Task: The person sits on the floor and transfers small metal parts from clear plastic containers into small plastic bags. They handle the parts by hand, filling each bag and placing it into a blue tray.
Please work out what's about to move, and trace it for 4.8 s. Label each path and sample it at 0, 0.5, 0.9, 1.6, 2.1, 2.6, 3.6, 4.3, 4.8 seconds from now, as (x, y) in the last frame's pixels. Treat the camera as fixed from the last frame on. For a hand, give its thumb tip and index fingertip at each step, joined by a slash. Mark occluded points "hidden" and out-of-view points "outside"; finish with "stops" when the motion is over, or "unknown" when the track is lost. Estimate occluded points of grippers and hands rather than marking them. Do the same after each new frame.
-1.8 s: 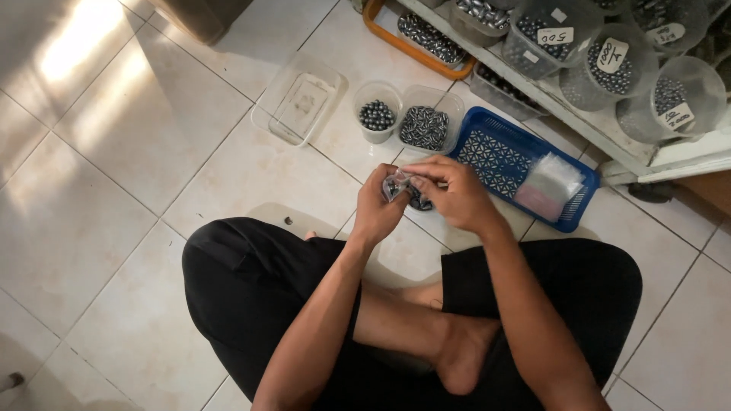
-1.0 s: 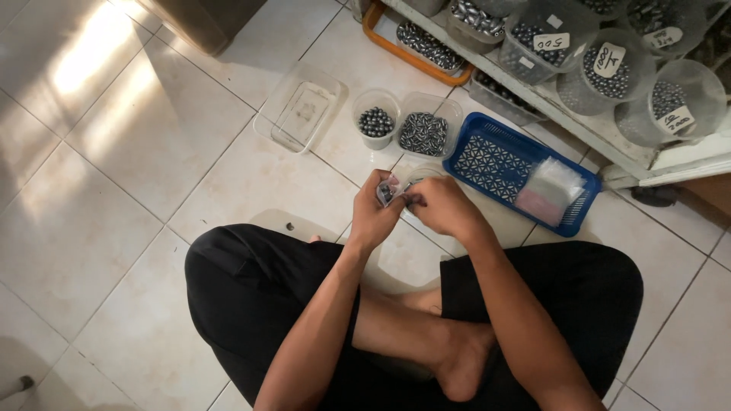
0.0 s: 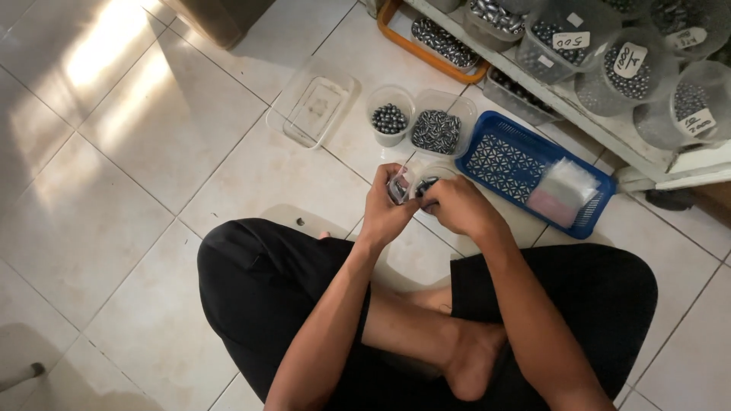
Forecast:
small clear plastic bag: (400, 186) (400, 184) (397, 183) (411, 187) (508, 141) (506, 127) stops
small clear plastic bag: hidden hidden hidden hidden hidden hidden (550, 195) (565, 197) (453, 226)
left hand: (421, 198)/(405, 175) (412, 201)/(404, 172) (413, 198)/(402, 166) (394, 175)/(398, 172) (478, 213)/(484, 191) (491, 225)/(512, 186) (488, 226)/(510, 193) (507, 238)/(518, 220) (452, 241)/(452, 222)
right hand: (429, 205)/(421, 208) (427, 167)/(423, 164) (403, 199)/(405, 183) (428, 182)/(423, 173) (524, 132)/(522, 137) (531, 114)/(523, 118) (553, 204)/(549, 196) (567, 201)/(567, 191) (455, 225)/(460, 214)

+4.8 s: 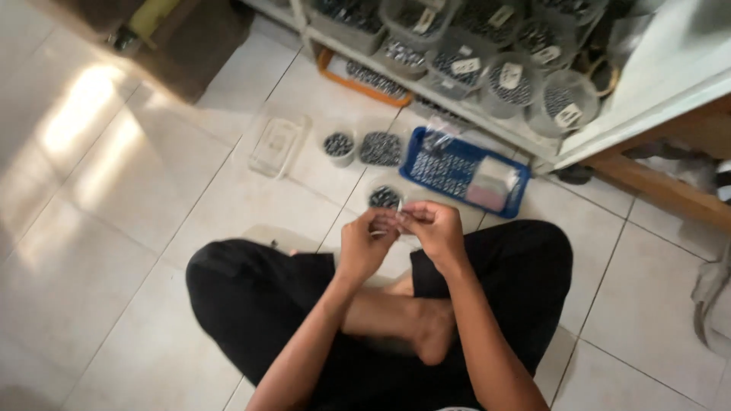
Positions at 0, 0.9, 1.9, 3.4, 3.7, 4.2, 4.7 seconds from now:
small clear plastic bag: (397, 218) (363, 223) (357, 215) (355, 203) (349, 200) (348, 205) (353, 205)
left hand: (398, 230)/(396, 215) (378, 253)/(369, 190) (375, 222)/(358, 193) (363, 212)/(353, 194) (358, 208)/(352, 200) (364, 215)/(351, 200) (363, 211)/(353, 199)
right hand: (399, 217)/(403, 209) (372, 219)/(362, 214) (355, 213)/(357, 211) (373, 192)/(374, 179) (389, 187)/(380, 176) (381, 203)/(379, 197) (364, 202)/(358, 189)

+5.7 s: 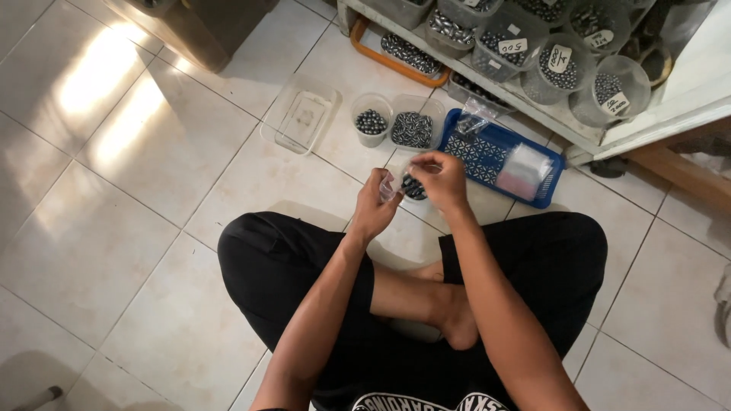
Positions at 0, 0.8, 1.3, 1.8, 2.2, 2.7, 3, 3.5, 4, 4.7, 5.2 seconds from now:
right hand: (410, 170)/(412, 160) (421, 181)/(421, 181) (412, 169)/(406, 160) (410, 183)/(410, 178) (403, 179)/(401, 166) (412, 191)/(409, 184) (411, 189)/(409, 185) (420, 170)/(412, 161) (406, 188)/(403, 187) (413, 178)/(411, 173) (425, 172)/(419, 164)

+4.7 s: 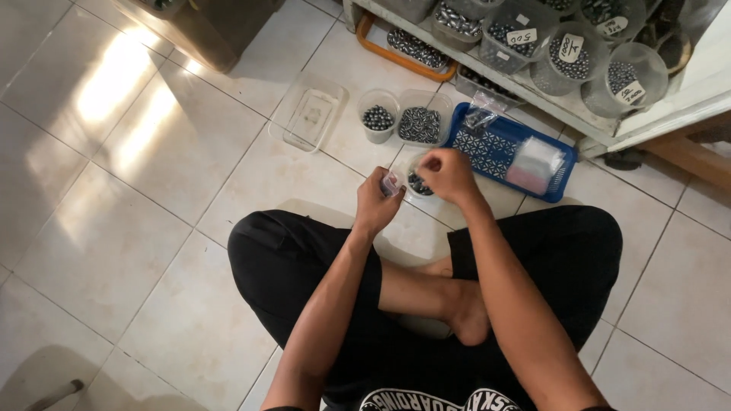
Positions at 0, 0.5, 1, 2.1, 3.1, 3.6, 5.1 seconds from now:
small clear plastic bag: (391, 183) (391, 183) (392, 184) (398, 189) (406, 176) (390, 160) (393, 160)
left hand: (404, 190)/(391, 182) (404, 186)/(395, 182) (407, 188)/(397, 184) (407, 189)/(398, 186) (413, 175)/(407, 173) (404, 162)/(397, 162) (407, 169)/(398, 165)
right hand: (420, 172)/(418, 168) (431, 166)/(426, 159) (420, 181)/(424, 176) (422, 192)/(423, 183) (424, 168)/(421, 152) (419, 186)/(421, 175) (417, 185)/(416, 177)

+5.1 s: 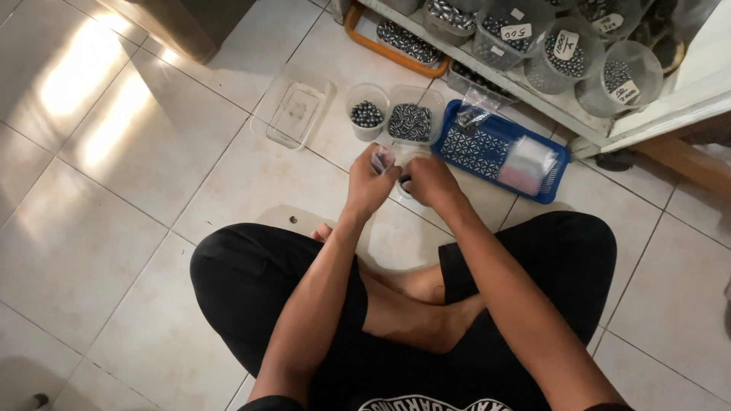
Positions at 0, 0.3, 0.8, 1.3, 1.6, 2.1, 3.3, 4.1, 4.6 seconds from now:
right hand: (408, 186)/(406, 177) (407, 177)/(404, 175) (400, 160)/(397, 147) (386, 164)/(382, 164) (404, 142)/(405, 150) (407, 186)/(410, 170) (412, 142)/(414, 133) (410, 183)/(404, 181) (404, 145)/(407, 132)

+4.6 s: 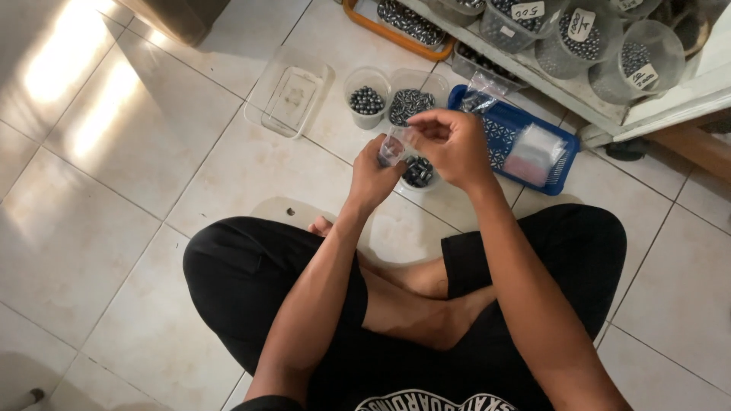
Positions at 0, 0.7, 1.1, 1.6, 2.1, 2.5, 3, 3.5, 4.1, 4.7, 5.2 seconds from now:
left hand: (402, 165)/(396, 156) (400, 165)/(401, 143) (402, 167)/(398, 144) (405, 164)/(404, 130) (407, 159)/(404, 127) (400, 159)/(397, 136) (399, 161)/(389, 149) (399, 164)/(392, 152) stops
right hand: (406, 135)/(409, 121) (418, 147)/(417, 140) (422, 139)/(419, 132) (408, 173)/(400, 170) (401, 150)/(396, 138) (387, 153)/(382, 149) (413, 138)/(413, 137) (412, 171)/(404, 170) (421, 160)/(413, 154) (405, 168)/(406, 166) (424, 134)/(420, 128)

